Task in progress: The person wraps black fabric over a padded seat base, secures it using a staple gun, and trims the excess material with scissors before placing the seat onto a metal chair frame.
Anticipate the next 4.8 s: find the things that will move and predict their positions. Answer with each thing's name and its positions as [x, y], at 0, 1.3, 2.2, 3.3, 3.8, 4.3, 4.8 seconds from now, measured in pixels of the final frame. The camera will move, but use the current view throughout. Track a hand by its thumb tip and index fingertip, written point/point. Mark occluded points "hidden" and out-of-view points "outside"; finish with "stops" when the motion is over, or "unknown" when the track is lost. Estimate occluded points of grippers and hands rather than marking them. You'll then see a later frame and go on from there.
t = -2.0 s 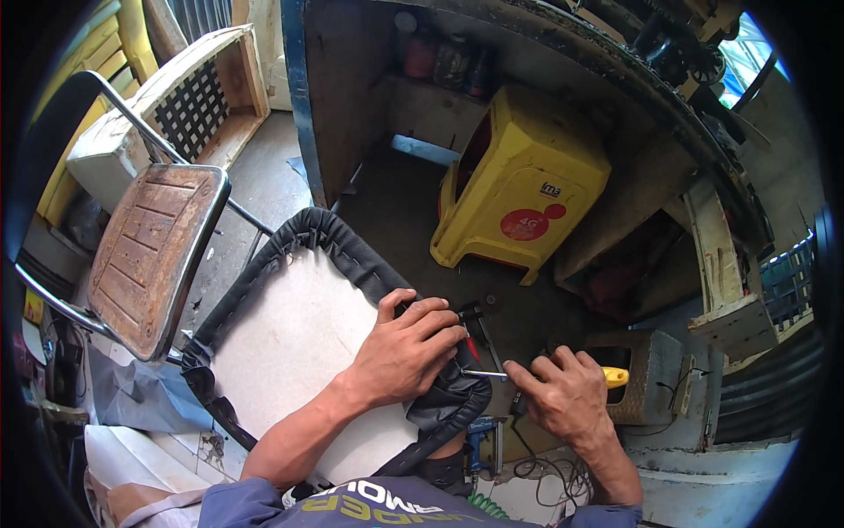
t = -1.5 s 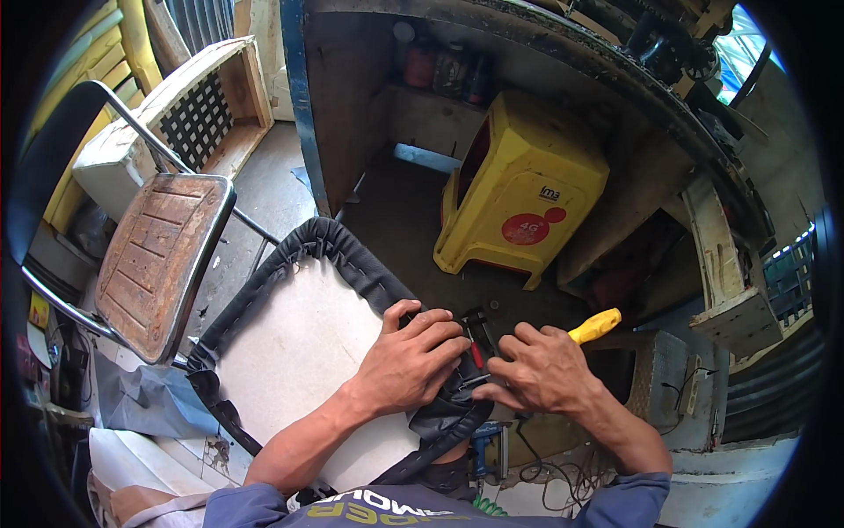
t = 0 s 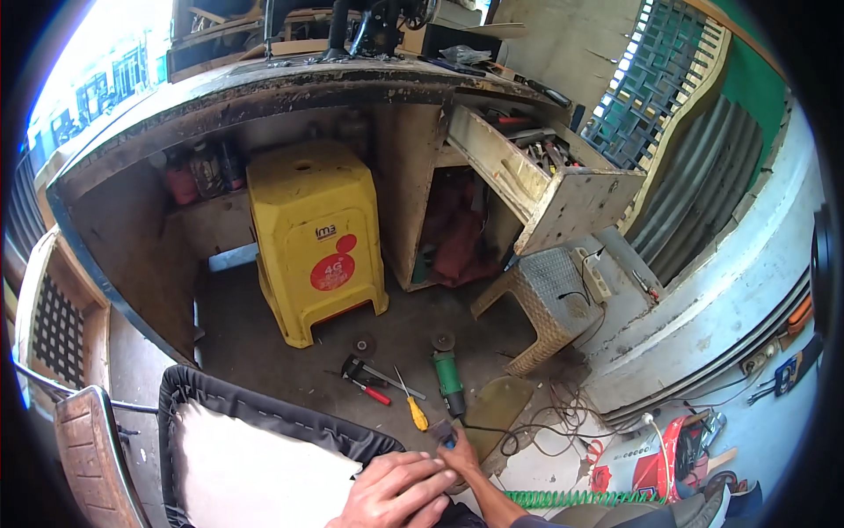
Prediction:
black padded seat with white underside: [270, 455] [281, 464] [250, 483] [245, 448] [239, 382] [271, 383] [277, 416]
blue pneumatic staple gun: [446, 434] [497, 404] [459, 457] hidden hidden [487, 439] [487, 439]
left hand: [438, 494]/[444, 465] [492, 427]/[479, 384] [388, 489]/[386, 475] [179, 452]/[182, 465] [141, 388]/[146, 410] [187, 432]/[204, 434] [222, 462]/[210, 461]
right hand: [433, 450]/[448, 434] [516, 402]/[505, 409] [472, 462]/[434, 449] [435, 384]/[436, 368] [497, 102]/[491, 91] [573, 182]/[575, 179] [571, 160]/[590, 157]

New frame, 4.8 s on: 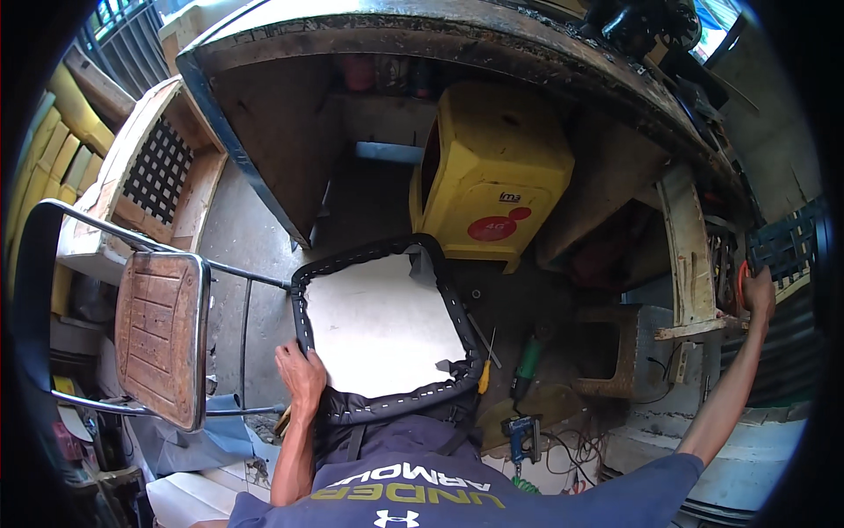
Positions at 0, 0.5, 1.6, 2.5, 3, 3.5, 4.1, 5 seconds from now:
black padded seat with white underside: [382, 327] [382, 323] [345, 331] [353, 323] [346, 324] [346, 343] [389, 325] [400, 327]
orange-handled scissors: [744, 280] [774, 287] [457, 396] [431, 394] [390, 388] [423, 410] [468, 420] [480, 432]
left hand: [309, 347]/[298, 341] [463, 368]/[453, 363] [414, 392]/[423, 388] [309, 348]/[294, 327] [321, 368]/[323, 359] [387, 389]/[390, 384] [404, 400]/[416, 378] [490, 396]/[492, 388]
right hand: [746, 267]/[759, 275] [781, 280]/[791, 295] [458, 412]/[459, 382] [424, 416]/[432, 382] [381, 411]/[391, 373] [405, 432]/[415, 394] [459, 445]/[485, 421] [457, 433]/[485, 417]

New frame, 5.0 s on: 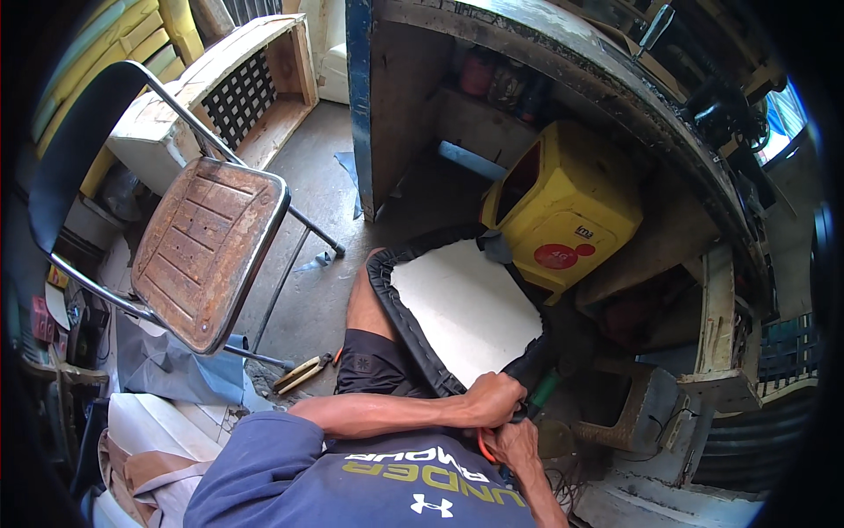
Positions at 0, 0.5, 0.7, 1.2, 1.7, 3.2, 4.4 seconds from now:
black padded seat with white underside: [462, 314] [457, 311] [431, 328] [436, 291] [441, 298] [461, 317] [495, 340]
orange-handled scissors: [487, 441] [494, 379] [508, 383] [495, 314] [502, 352] [458, 404] [495, 471]
left hand: [516, 404]/[519, 397] [401, 255]/[386, 236] [360, 318]/[339, 293] [475, 416]/[483, 406] [406, 362]/[412, 345] [400, 367]/[409, 356] [510, 432]/[519, 427]
right hand: [470, 436]/[498, 426] [475, 393]/[494, 396] [492, 387]/[510, 387] [486, 327]/[506, 324] [503, 372]/[519, 357] [459, 422]/[474, 396] [480, 472]/[510, 461]

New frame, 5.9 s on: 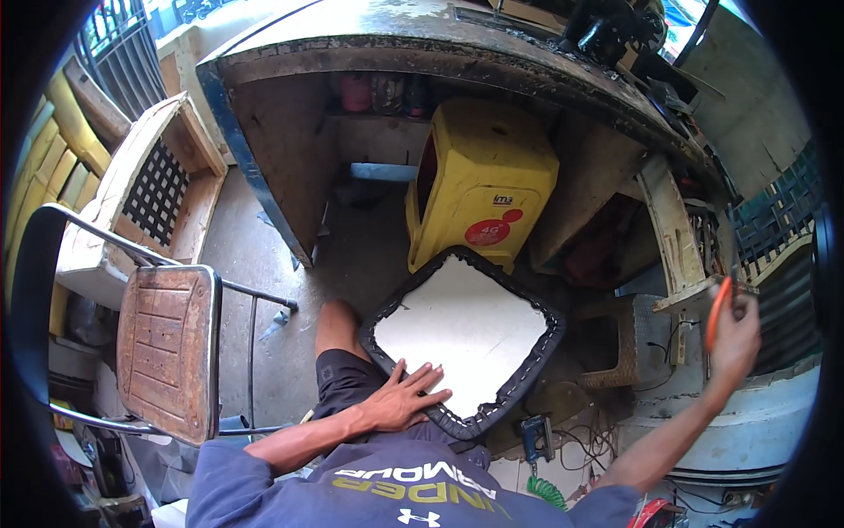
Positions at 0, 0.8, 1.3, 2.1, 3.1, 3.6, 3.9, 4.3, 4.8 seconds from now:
black padded seat with white underside: [462, 341] [318, 282] [215, 351] [177, 340] [173, 352] [178, 344] stops
pair of short wooden sticks: hidden hidden hidden [289, 444] [289, 444] [289, 444] [289, 444] [295, 436] [401, 340]
left hand: [422, 417]/[450, 388] [216, 351]/[223, 320] [165, 442]/[166, 420] [188, 423]/[182, 423] [192, 420]/[173, 426] [187, 421]/[183, 428] [185, 437]/[177, 433] [186, 443]/[174, 432] [185, 446]/[172, 434]
right hand: [720, 288]/[733, 298] [469, 310]/[484, 280] [311, 252]/[297, 249] [225, 247]/[221, 244] [189, 274]/[197, 246] [186, 269]/[198, 247] [279, 324]/[281, 317] [324, 428]/[308, 419] [379, 379]/[364, 378]

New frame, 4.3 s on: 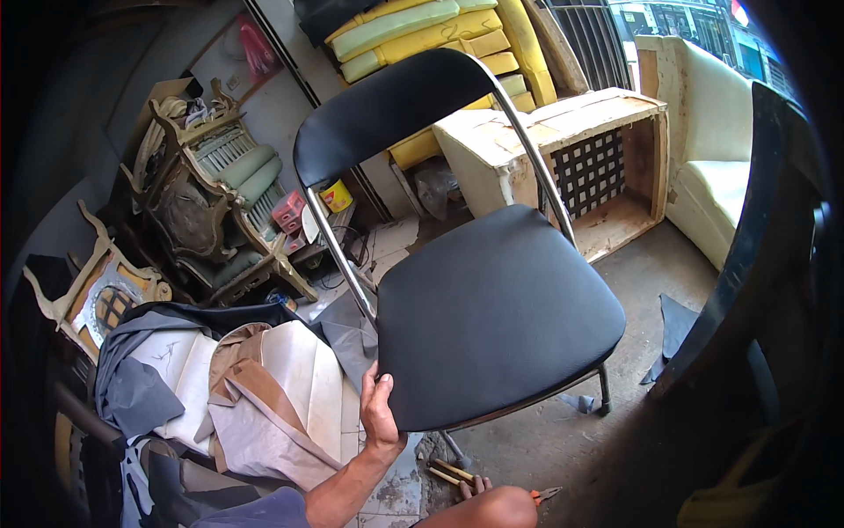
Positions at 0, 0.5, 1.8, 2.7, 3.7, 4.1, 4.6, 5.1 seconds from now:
black padded seat with white underside: [491, 317] [493, 317] [557, 333] [579, 323] [565, 311] [598, 306] [578, 316] [581, 304]
metal folding chair: [468, 277] [468, 277] [540, 281] stops
pair of short wooden sticks: [452, 473] outside stops
left hand: [384, 377]/[390, 356] [379, 377]/[385, 354] [345, 173]/[290, 149] [580, 450]/[609, 393] [584, 452]/[603, 393] [455, 404]/[463, 383] [455, 290]/[469, 278] [441, 346]/[435, 331]
right hand: [472, 489]/[478, 471] [549, 525]/[546, 509] [603, 523]/[615, 506] outside [614, 318]/[633, 284] [664, 329]/[702, 318] [654, 331]/[696, 320] [680, 443]/[686, 427]

